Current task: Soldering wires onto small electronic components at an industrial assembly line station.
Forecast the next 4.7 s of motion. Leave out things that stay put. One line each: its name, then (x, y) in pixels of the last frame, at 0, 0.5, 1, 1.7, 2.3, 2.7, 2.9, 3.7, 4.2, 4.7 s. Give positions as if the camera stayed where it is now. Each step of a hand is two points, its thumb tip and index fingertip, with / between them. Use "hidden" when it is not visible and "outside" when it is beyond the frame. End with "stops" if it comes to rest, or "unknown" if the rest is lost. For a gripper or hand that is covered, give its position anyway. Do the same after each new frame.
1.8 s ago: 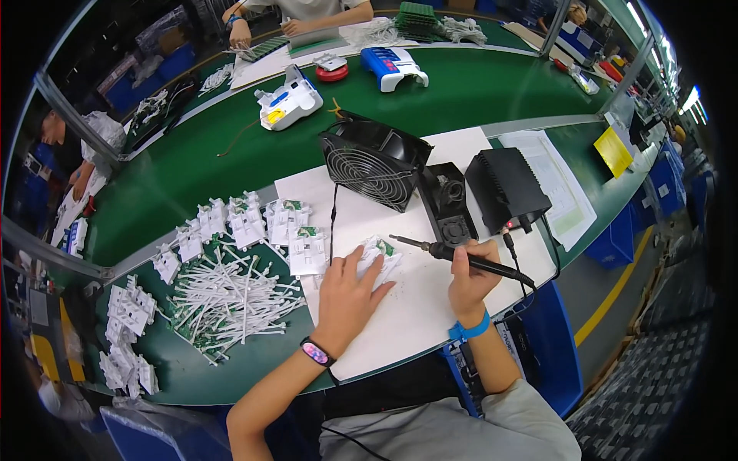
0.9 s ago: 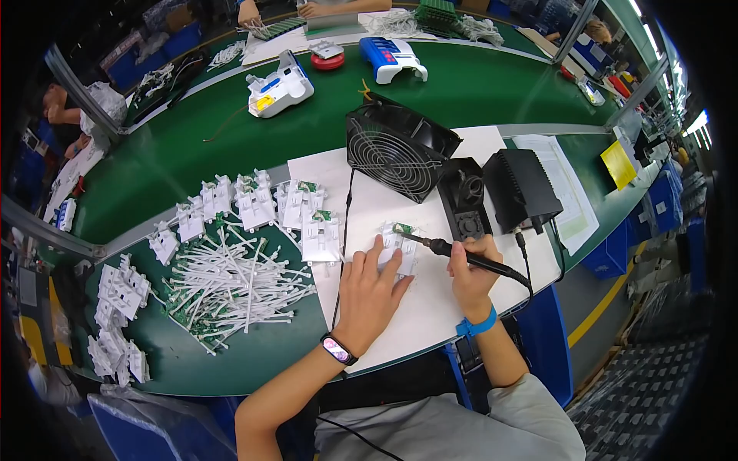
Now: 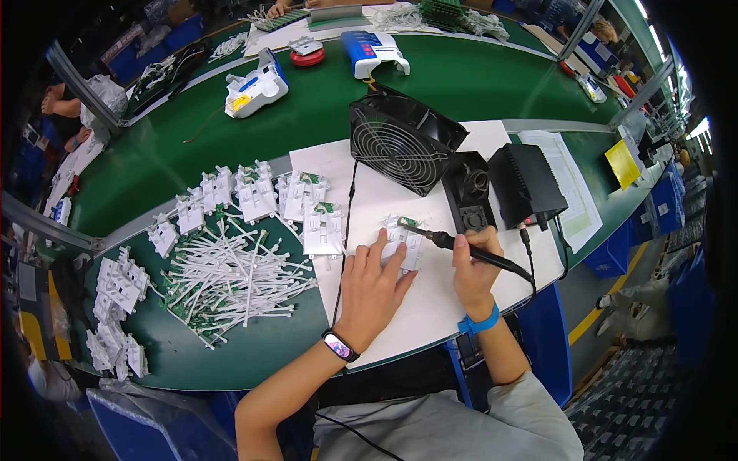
black soldering iron: (462, 247) (478, 248) (476, 248) (542, 216) (508, 188) (499, 192) (497, 191) (488, 185) stops
white plastic housing with green board: (401, 239) (401, 239) (401, 240) (404, 239) (404, 241) (399, 241) (351, 230) (256, 215) stops
left hand: (408, 274)/(401, 247) (405, 275)/(400, 248) (404, 275)/(400, 247) (405, 274)/(400, 248) (408, 272)/(401, 246) (405, 272)/(399, 244) (360, 262)/(342, 232) (193, 228)/(162, 221) (156, 321)/(125, 333) (175, 341)/(145, 340)
right hand: (457, 235)/(468, 245) (479, 232)/(484, 246) (476, 230)/(484, 246) (549, 202)/(546, 217) (483, 178)/(488, 175) (477, 190)/(493, 167) (480, 191)/(502, 165) (473, 236)/(477, 226) (213, 370)/(198, 355) (173, 305)/(175, 302)

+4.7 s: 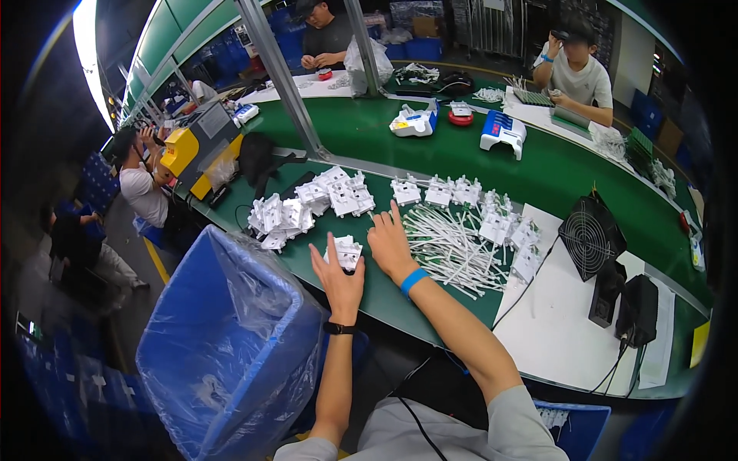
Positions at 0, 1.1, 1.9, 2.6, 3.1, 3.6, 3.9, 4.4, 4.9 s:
black soldering iron: (617, 294) (617, 294) (617, 294) (617, 294) (617, 294) (617, 294) (617, 294) (617, 294) (637, 317)
white plastic housing: (345, 251) (383, 278) (428, 290) (442, 296) (455, 302) (477, 283) (503, 246) (544, 284) (555, 299)
white wire with small green board: hidden (442, 241) (466, 280) (483, 310) (503, 323) (498, 298) (526, 264) hidden hidden
left hand: (356, 259)/(333, 239) (387, 254)/(395, 278) (438, 267)/(444, 297) (451, 278)/(453, 309) (465, 279)/(470, 318) (489, 277)/(488, 262) (517, 243)/(509, 233) (555, 283)/(555, 260) (559, 305)/(564, 287)
right hand: (375, 237)/(377, 236) (423, 234)/(423, 233) (447, 268)/(450, 266) (468, 288)/(472, 284) (477, 287)/(475, 289) (496, 270)/(494, 275) (531, 273)/(527, 269) (601, 304)/(602, 306) (633, 302)/(633, 304)

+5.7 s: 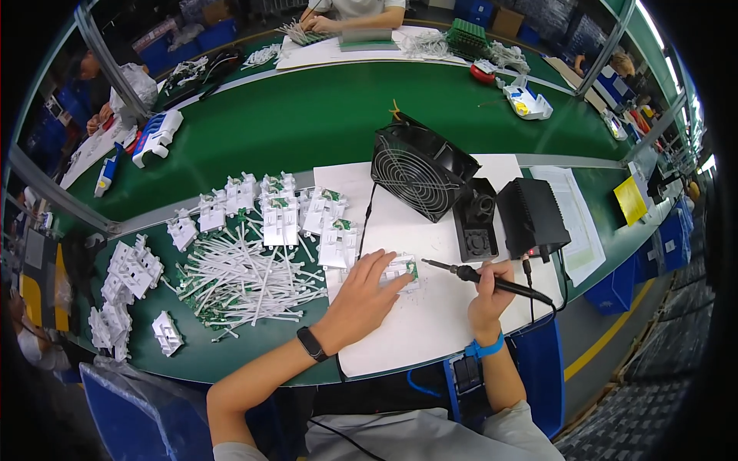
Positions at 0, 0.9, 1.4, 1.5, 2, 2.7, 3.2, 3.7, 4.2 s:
black soldering iron: (487, 280) (481, 269) (489, 271) (488, 273) (484, 280) (491, 275) (490, 274) (475, 276) (462, 275)
right hand: (484, 266)/(484, 271) (478, 257)/(481, 268) (490, 257)/(488, 267) (493, 259)/(490, 270) (479, 268)/(480, 278) (481, 267)/(483, 273) (483, 270)/(486, 265) (466, 278)/(471, 268) (455, 275)/(458, 268)

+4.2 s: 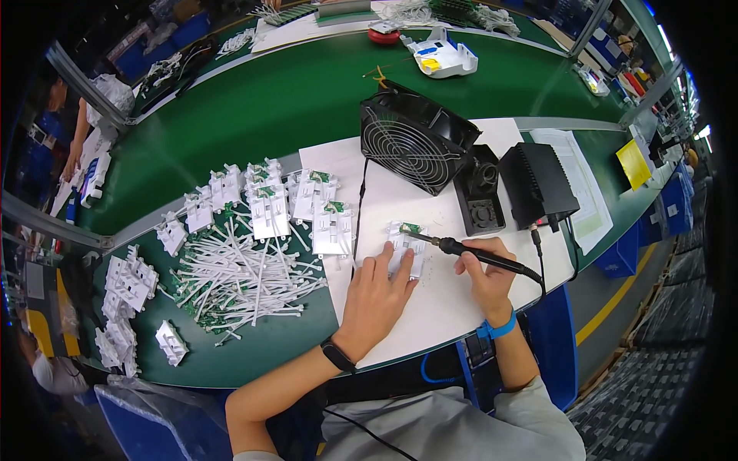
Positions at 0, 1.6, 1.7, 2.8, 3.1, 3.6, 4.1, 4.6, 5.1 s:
black soldering iron: (470, 252) (473, 252) (472, 252) (488, 250) (489, 249) (495, 253) (476, 253) (477, 247) (543, 254)
right hand: (462, 252)/(464, 244) (463, 248)/(466, 243) (464, 248)/(466, 244) (486, 243)/(486, 242) (485, 241)/(485, 243) (493, 243)/(494, 245) (467, 250)/(469, 245) (473, 241)/(472, 241) (546, 248)/(541, 241)

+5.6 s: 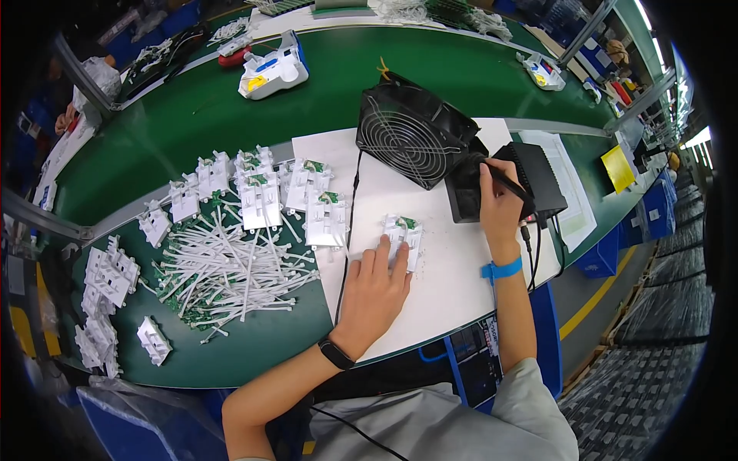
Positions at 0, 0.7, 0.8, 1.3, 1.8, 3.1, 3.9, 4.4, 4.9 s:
white plastic housing: (402, 240) (381, 214) stops
white plastic housing: (153, 341) (153, 341) (153, 341) (155, 336) (165, 354) (202, 298) (212, 297) (228, 292) (234, 289)
white wire with small green board: hidden hidden (226, 319) (226, 319) (213, 333) (276, 283) (296, 296) (295, 296) (301, 306)
left hand: (404, 277)/(402, 244) (388, 251)/(380, 220) (387, 254)/(370, 214) (166, 328)/(139, 331) (175, 342)/(139, 344) (214, 286)/(181, 297) (225, 289)/(191, 300) (234, 293)/(205, 291) (223, 297)/(220, 287)
right hand: (485, 167)/(487, 164) (483, 175)/(504, 153) (489, 178)/(509, 157) (348, 316)/(340, 308) (220, 343)/(209, 339) (256, 288)/(249, 284) (262, 281)/(246, 285) (268, 276)/(260, 280) (275, 278)/(270, 275)

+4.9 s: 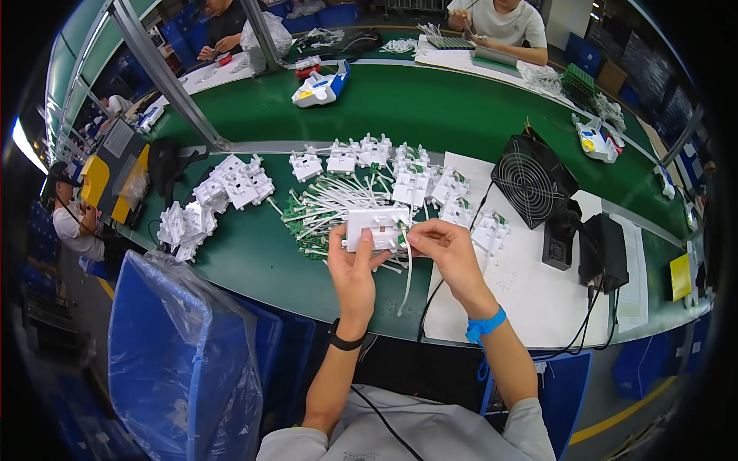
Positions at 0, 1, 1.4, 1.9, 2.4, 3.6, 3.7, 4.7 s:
black soldering iron: (583, 233) (583, 233) (583, 233) (583, 243) (599, 294) (568, 309) (568, 309) (562, 316)
white plastic housing: (376, 228) (394, 250) (458, 233) (512, 279) stops
white wire with small green board: (408, 273) (418, 247) hidden hidden hidden hidden hidden hidden
left hand: (363, 230)/(359, 225) (408, 246)/(404, 231) (468, 228)/(464, 208) (515, 271)/(520, 239) (510, 283)/(514, 254) (493, 298)/(520, 284) (493, 298)/(520, 284) (494, 297)/(522, 278)
right hand: (410, 234)/(404, 233) (433, 248)/(431, 231) (461, 272)/(459, 253) (574, 228)/(580, 223) (605, 281)/(598, 275) (572, 294)/(568, 299) (572, 295)/(568, 299) (563, 299)/(566, 301)

